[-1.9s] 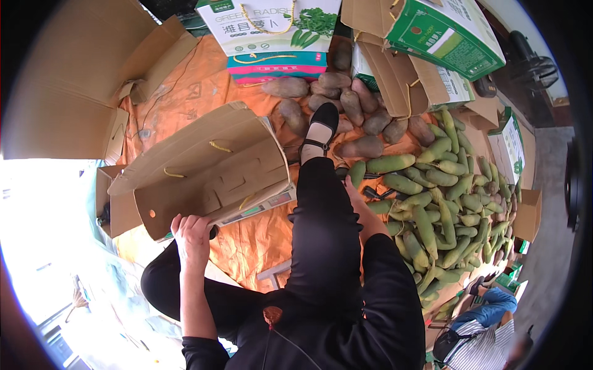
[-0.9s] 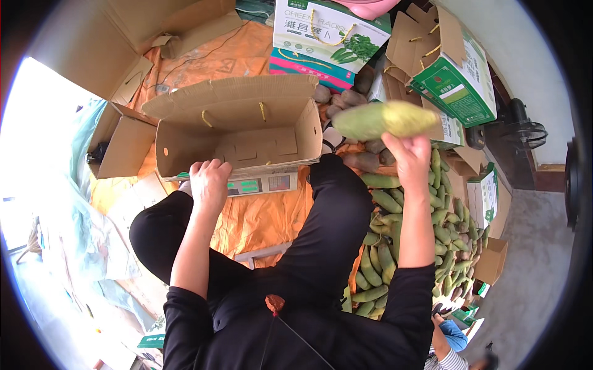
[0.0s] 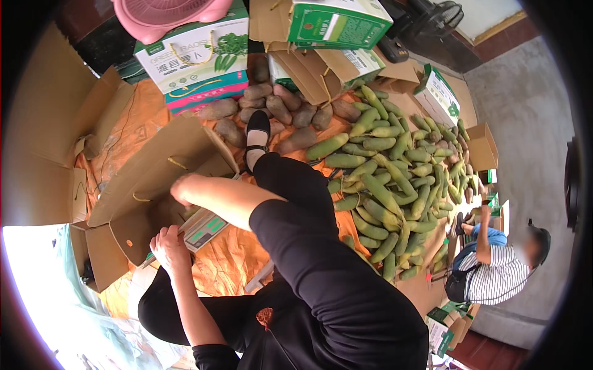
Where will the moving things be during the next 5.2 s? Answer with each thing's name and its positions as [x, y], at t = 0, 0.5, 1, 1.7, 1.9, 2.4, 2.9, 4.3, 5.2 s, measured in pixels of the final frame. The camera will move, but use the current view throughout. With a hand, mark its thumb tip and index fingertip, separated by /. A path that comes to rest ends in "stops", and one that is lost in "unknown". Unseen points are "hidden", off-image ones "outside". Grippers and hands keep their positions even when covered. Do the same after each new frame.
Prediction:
green radish: [191, 193] [206, 199] stops
long green radish: [381, 193] [381, 193] [381, 193] [366, 185] [352, 152] [157, 144] [180, 197] [194, 177] [194, 177]
short green radish: hidden [347, 249] [347, 249] [347, 249] hidden hidden hidden [350, 255] [311, 218]
left hand: [181, 236]/[178, 232] [174, 235]/[170, 232] [171, 239]/[167, 236] [179, 243]/[179, 238] [183, 239]/[183, 236] [180, 234]/[179, 233] [179, 232]/[181, 230] [177, 236]/[175, 231] [180, 237]/[181, 235]
right hand: [191, 209]/[186, 200] [291, 127]/[289, 120] [374, 187]/[368, 194] [364, 182]/[365, 186] [345, 165]/[352, 153] [192, 164]/[171, 125] [195, 186]/[184, 176] [344, 247]/[353, 238] [340, 214]/[343, 210]

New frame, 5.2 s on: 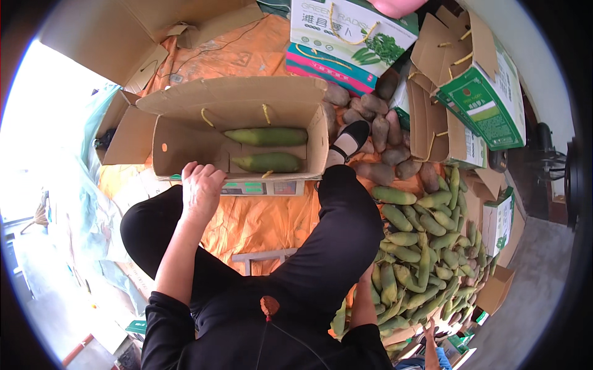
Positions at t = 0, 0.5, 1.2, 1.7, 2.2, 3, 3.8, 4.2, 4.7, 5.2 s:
short green radish: [359, 242] [388, 133] [214, 142] [230, 148] stops
green radish with long root: [407, 254] [407, 254] [407, 254] [407, 254] [407, 254] [418, 263] [414, 222] [282, 123] [232, 159] [234, 165]
left hand: [221, 180]/[222, 179] [220, 180]/[226, 179] [225, 177]/[226, 177] [218, 177]/[219, 172] [218, 178]/[219, 174] [238, 183]/[240, 178] [225, 180]/[226, 180] [223, 181]/[225, 180] [222, 181]/[225, 182] [217, 180]/[217, 175]
right hand: [359, 257]/[365, 256] [364, 156]/[399, 103] [212, 156]/[211, 130] [413, 199]/[419, 193] [392, 237]/[389, 239] [433, 266]/[432, 264] [437, 223]/[437, 217] [359, 131]/[355, 123] [249, 145]/[257, 137] [403, 186]/[407, 180]

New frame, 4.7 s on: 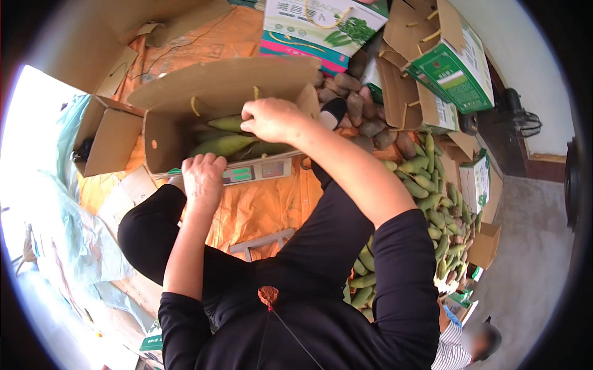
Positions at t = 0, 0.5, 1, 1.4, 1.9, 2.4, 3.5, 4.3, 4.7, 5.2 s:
tapered green radish: [370, 200] [370, 200] [353, 202] [366, 194] [382, 183] [398, 99] [210, 126] stops
plump green radish: hidden hidden hidden hidden hidden hidden hidden [387, 254] [384, 257] [390, 240]
left hand: [217, 169]/[219, 169] [211, 168]/[211, 163] [211, 172]/[213, 165] [210, 174]/[213, 168] [217, 168]/[220, 167] [219, 167]/[220, 167] [186, 170]/[189, 146] [129, 154]/[128, 140] [128, 151]/[126, 139] [141, 157]/[139, 143]
right hand: [243, 127]/[249, 120] [383, 153]/[386, 147] [358, 208]/[360, 200] [350, 202]/[349, 195] [380, 192]/[389, 182] [405, 119]/[433, 86] [384, 174]/[387, 168] [376, 242]/[381, 235] [376, 238]/[380, 233] [379, 239]/[386, 231]

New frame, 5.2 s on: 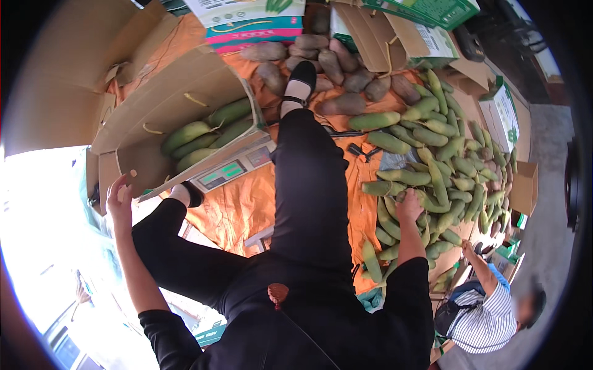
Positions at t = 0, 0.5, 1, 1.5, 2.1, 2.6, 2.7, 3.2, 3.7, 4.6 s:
plump green radish: [414, 201] [392, 110] [199, 110] [235, 129] stops
slender green radish: hidden hidden hidden [418, 243] [418, 243] [418, 243] [418, 243] [416, 248] [384, 193] [379, 201]
left hand: [128, 187]/[124, 176] [124, 190]/[121, 180] [136, 187]/[134, 179] [126, 186]/[127, 178] [119, 178]/[121, 171] [116, 175]/[117, 168] stops
right hand: [401, 203]/[408, 192] [392, 119]/[418, 106] [205, 97]/[229, 68] [344, 137]/[349, 135] [359, 211]/[363, 211] [410, 219]/[423, 214] [410, 220]/[423, 214] [412, 218]/[411, 220] [340, 194]/[341, 196] [348, 226]/[349, 227]

